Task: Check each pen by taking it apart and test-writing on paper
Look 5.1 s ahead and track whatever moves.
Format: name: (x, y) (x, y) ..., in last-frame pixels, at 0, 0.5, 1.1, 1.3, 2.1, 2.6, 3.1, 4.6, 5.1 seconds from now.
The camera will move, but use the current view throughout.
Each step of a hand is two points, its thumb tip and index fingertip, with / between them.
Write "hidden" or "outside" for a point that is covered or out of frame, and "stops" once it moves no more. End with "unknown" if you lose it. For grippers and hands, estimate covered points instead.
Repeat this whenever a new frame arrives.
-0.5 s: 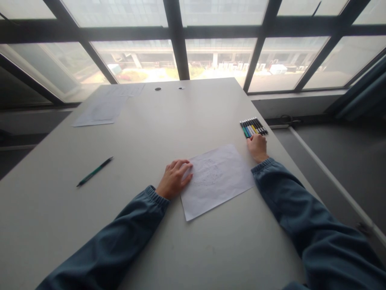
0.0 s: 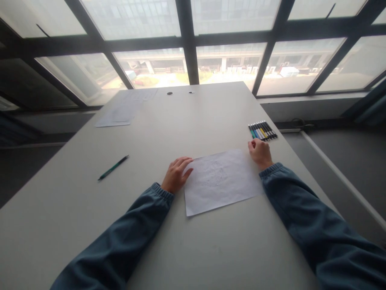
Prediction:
green pen with black grip: (113, 168) (113, 167) (130, 152) (159, 157) (208, 161) stops
left hand: (191, 169)/(193, 161) (124, 160)/(123, 156) (136, 152)/(134, 142) (158, 150)/(155, 141) (195, 166)/(195, 162) (194, 165)/(194, 163) (194, 166)/(194, 165) (195, 166)/(195, 167) (194, 166)/(194, 168)
right hand: (249, 143)/(250, 146) (246, 146)/(246, 149) (246, 142)/(248, 149) (239, 143)/(239, 149) (225, 163)/(225, 161) (225, 161)/(226, 161) stops

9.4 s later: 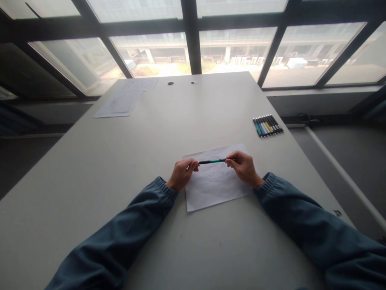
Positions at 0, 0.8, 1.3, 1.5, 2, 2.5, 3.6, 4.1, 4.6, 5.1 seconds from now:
green pen with black grip: (214, 161) (214, 161) (214, 160) (214, 161) (213, 163) (216, 159) (222, 155) (221, 158) stops
thin pen ink refill: hidden hidden hidden hidden hidden hidden (209, 167) (211, 168) (218, 163) (217, 165)
left hand: (197, 162)/(199, 167) (199, 164)/(199, 162) (199, 163)/(198, 162) (199, 164)/(198, 165) (197, 163)/(192, 176) (198, 162)/(198, 171) (202, 168)/(202, 170) (203, 169)/(204, 169) (201, 166)/(202, 166) (200, 166)/(201, 164)

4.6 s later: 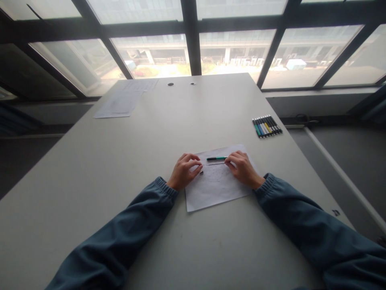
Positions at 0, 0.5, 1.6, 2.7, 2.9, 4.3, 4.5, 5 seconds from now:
green pen with black grip: (220, 159) (220, 159) (220, 159) (220, 159) (220, 159) (220, 159) (221, 158) (229, 153)
thin pen ink refill: (218, 164) (217, 165) (213, 166) (212, 165) (212, 166) (209, 165) (209, 164) (201, 156)
left hand: (201, 166)/(202, 166) (200, 166)/(201, 165) (203, 168)/(203, 168) (203, 168)/(201, 167) (203, 168)/(201, 167) (201, 168)/(202, 169) (201, 167)/(202, 169) (194, 161)/(195, 162)
right hand: (227, 163)/(226, 166) (225, 164)/(225, 165) (224, 164)/(224, 168) (224, 163)/(223, 168) (224, 163)/(223, 168) (228, 158)/(221, 153) (225, 161)/(221, 158) (231, 155)/(230, 155)

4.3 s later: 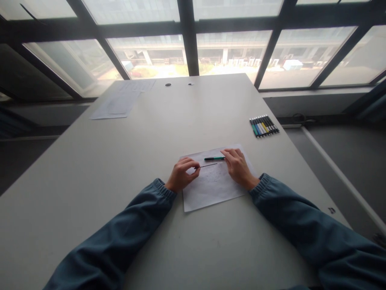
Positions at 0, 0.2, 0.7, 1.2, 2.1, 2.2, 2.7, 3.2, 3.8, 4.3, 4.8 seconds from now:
green pen with black grip: (218, 159) (219, 158) (226, 153) (228, 152) (216, 164) (216, 164) (215, 165) stops
thin pen ink refill: (206, 165) (207, 164) (199, 156) (200, 156) hidden hidden hidden hidden hidden hidden hidden
left hand: (199, 168)/(200, 169) (199, 168)/(199, 169) (192, 161)/(193, 162) (193, 161)/(194, 163) (201, 167)/(201, 165) (201, 167)/(201, 164) (202, 168)/(203, 165) (201, 169)/(202, 164) (200, 166)/(197, 158) (201, 167)/(199, 165) (199, 166)/(195, 171)
right hand: (226, 158)/(219, 153) (223, 161)/(219, 158) (229, 155)/(227, 155) (231, 154)/(229, 153) (220, 164)/(219, 165) (220, 164)/(219, 165) (219, 165)/(218, 167) stops

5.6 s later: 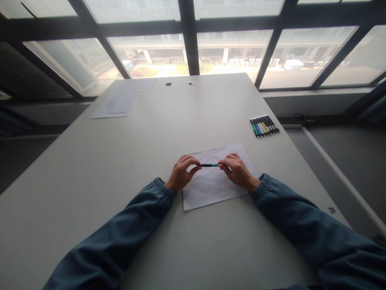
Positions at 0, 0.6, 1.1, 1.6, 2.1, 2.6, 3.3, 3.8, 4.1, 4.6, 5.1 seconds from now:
green pen with black grip: (215, 165) (216, 167) (223, 160) (239, 159) (235, 151) (239, 159) (239, 159) (223, 167) (217, 157) (213, 155) (210, 155)
left hand: (202, 167)/(199, 165) (202, 169)/(203, 167) (203, 172)/(204, 169) (199, 165)/(202, 161) (201, 169)/(204, 162) (201, 169)/(205, 162) (201, 168)/(204, 161) (203, 169)/(202, 169) (198, 163)/(198, 163) (196, 161)/(196, 159) (193, 157)/(193, 157)
right hand: (219, 165)/(219, 167) (221, 164)/(218, 167) (233, 149)/(229, 152) (250, 140)/(249, 152) (242, 145)/(229, 150) (225, 157)/(228, 160) (225, 156)/(229, 160) (221, 167)/(215, 165) (238, 146)/(222, 153) (230, 151)/(228, 152) (228, 156)/(226, 155)

